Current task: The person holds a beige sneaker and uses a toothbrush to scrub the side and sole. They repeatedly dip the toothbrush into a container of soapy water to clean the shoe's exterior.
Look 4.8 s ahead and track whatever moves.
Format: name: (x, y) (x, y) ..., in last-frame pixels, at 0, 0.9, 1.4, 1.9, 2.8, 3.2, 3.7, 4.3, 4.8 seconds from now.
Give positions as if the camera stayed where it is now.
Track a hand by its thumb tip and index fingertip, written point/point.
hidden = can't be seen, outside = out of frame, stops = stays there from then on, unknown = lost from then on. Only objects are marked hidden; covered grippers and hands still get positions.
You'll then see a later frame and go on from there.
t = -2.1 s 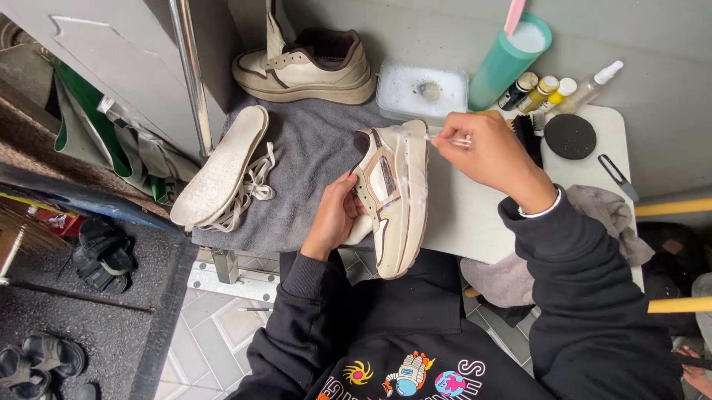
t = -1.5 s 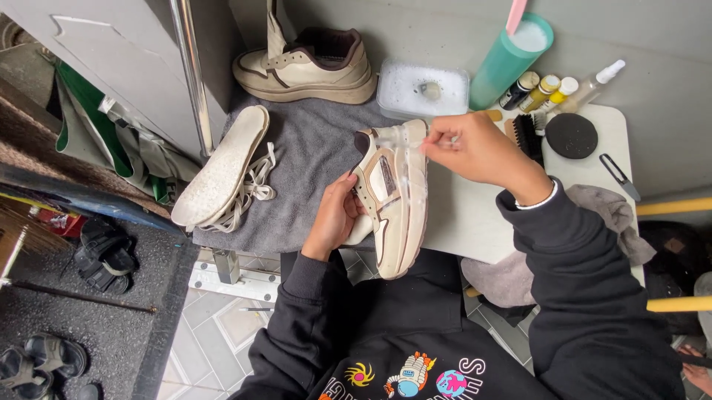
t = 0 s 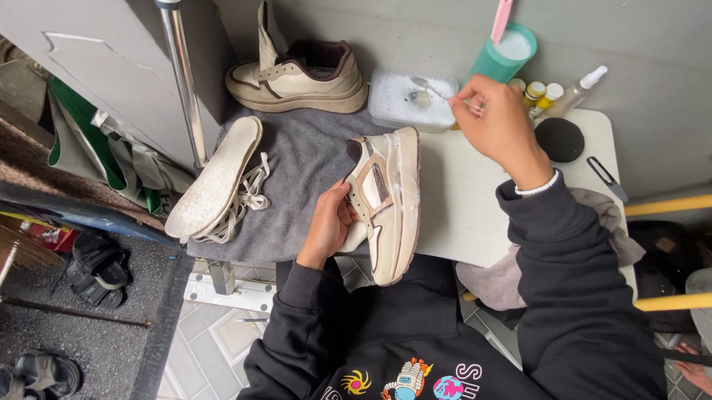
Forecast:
clear and white toothbrush: (447, 98) (448, 102) (442, 104) (414, 155) (387, 177) (383, 185) (385, 184) (452, 101) (447, 103)
left hand: (347, 185)/(363, 172) (345, 186)/(359, 175) (347, 185)/(362, 174) (344, 186)/(361, 176) (324, 179)/(365, 179) (318, 180)/(369, 181) (311, 178)/(371, 178) (341, 187)/(363, 187) (346, 186)/(349, 199)
right hand: (457, 104)/(459, 104) (456, 104)/(455, 104) (449, 106)/(449, 103) (428, 154)/(427, 158) (402, 177)/(406, 183) (397, 185)/(403, 190) (397, 184)/(404, 188) (459, 103)/(462, 102) (456, 102)/(457, 106)

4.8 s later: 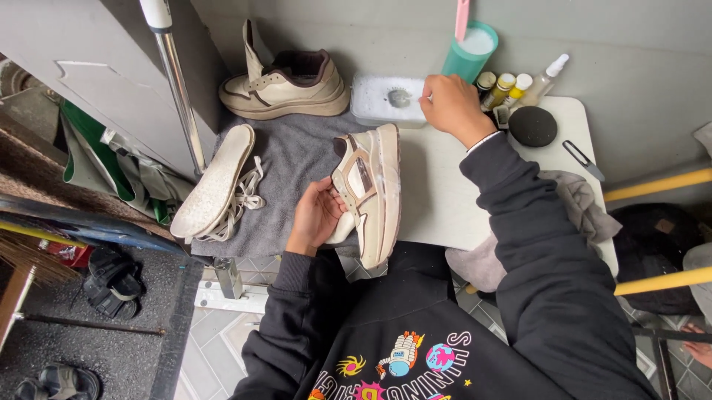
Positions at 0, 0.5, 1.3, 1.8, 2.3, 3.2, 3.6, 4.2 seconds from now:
clear and white toothbrush: (421, 99) (428, 123) (396, 183) (388, 199) (394, 203) (409, 212) (397, 238) (389, 243)
left hand: (330, 181)/(333, 192) (345, 168)/(359, 178) (347, 169)/(358, 184) (345, 169)/(352, 181) (342, 167)/(352, 184) stops
right hand: (428, 98)/(430, 101) (442, 134)/(436, 124) (413, 185)/(416, 191) (404, 200)/(409, 204) (409, 204)/(414, 212) (424, 215)/(426, 224) (411, 240)/(419, 254) (401, 247)/(412, 258)

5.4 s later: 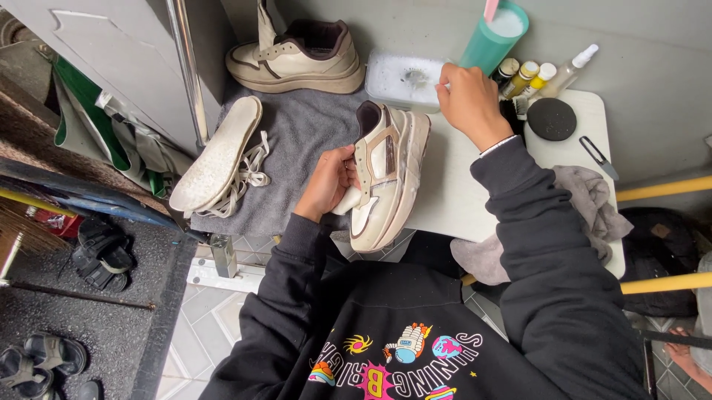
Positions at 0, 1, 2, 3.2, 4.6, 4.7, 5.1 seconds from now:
clear and white toothbrush: (436, 83) (428, 124) (417, 126) (436, 130) (445, 142) (449, 134) (445, 146)
right hand: (443, 85)/(448, 90) (432, 131)/(430, 124) (421, 129)/(424, 129) (443, 136)/(445, 137) (454, 148)/(453, 147) (461, 140)/(461, 139) (456, 154)/(457, 153)

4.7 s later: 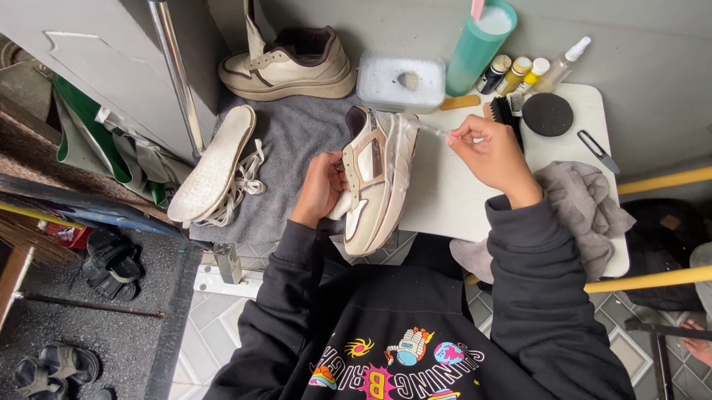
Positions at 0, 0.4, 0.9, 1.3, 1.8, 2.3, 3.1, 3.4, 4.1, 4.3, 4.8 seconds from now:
clear and white toothbrush: (442, 134) (438, 147) (429, 186) (429, 201) (427, 226) (421, 231) (408, 241) (404, 244) (458, 101) (429, 87) (421, 83)
right hand: (453, 140)/(453, 139) (449, 155)/(450, 154) (438, 191)/(440, 191) (438, 206)/(440, 207) (435, 238)/(436, 244) (432, 239)/(432, 249) (417, 249)/(423, 264) (408, 252)/(416, 269) (463, 105)/(474, 113) (433, 89)/(439, 94) (436, 82)/(439, 88)

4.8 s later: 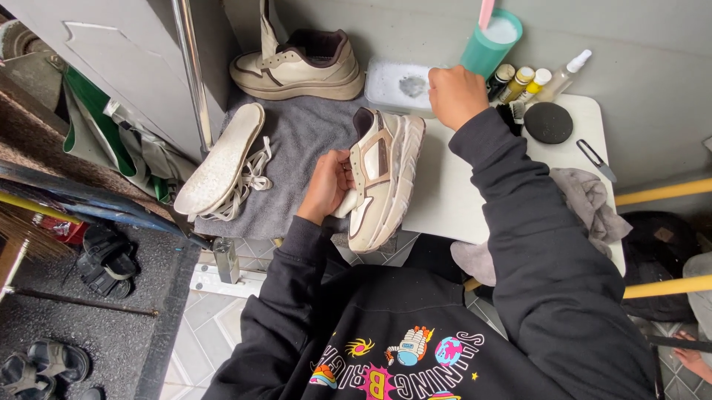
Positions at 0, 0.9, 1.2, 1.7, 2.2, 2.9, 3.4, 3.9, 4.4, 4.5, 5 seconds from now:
clear and white toothbrush: (427, 89) (441, 90) (433, 95) (416, 163) (405, 149) (383, 150) (382, 168) (390, 176) (392, 198) (395, 184) (411, 186)
left hand: (348, 154)/(358, 162) (348, 153)/(356, 163) (348, 153)/(357, 162) (345, 154)/(359, 165) (344, 155)/(358, 166) (331, 151)/(365, 162) (331, 149)/(367, 157) (334, 148)/(370, 155) stops
right hand: (442, 88)/(444, 94) (443, 92)/(450, 95) (436, 96)/(443, 103) (427, 167)/(429, 167) (414, 150)/(419, 154) (393, 148)/(400, 155) (395, 165)/(402, 170) (402, 177)/(408, 183) (405, 198)/(409, 204) (410, 186)/(412, 193) (427, 188)/(432, 191)

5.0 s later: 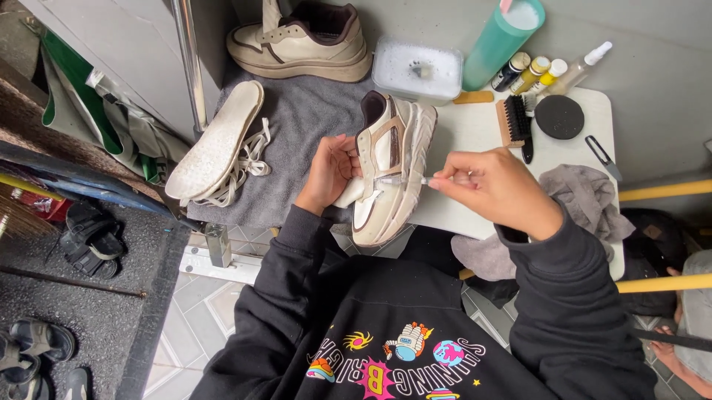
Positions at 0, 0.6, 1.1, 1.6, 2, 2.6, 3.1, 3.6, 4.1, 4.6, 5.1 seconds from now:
clear and white toothbrush: (424, 180) (444, 74) (454, 76) (425, 185) (431, 195) (404, 249) (403, 246) (425, 224) (437, 212) (440, 194) (432, 201)
left hand: (342, 134)/(379, 141) (345, 135)/(368, 154) (345, 133)/(361, 157) (353, 139)/(362, 158) (353, 140)/(361, 159) (353, 139)/(364, 158) stops
right hand: (441, 183)/(446, 186) (451, 77)/(454, 77) (460, 79)/(466, 82) (437, 191)/(439, 194) (445, 199)/(451, 212) (419, 256)/(421, 258) (415, 256)/(417, 251) (435, 230)/(442, 243) (448, 220)/(452, 228) (452, 198)/(453, 203) (444, 201)/(447, 204)

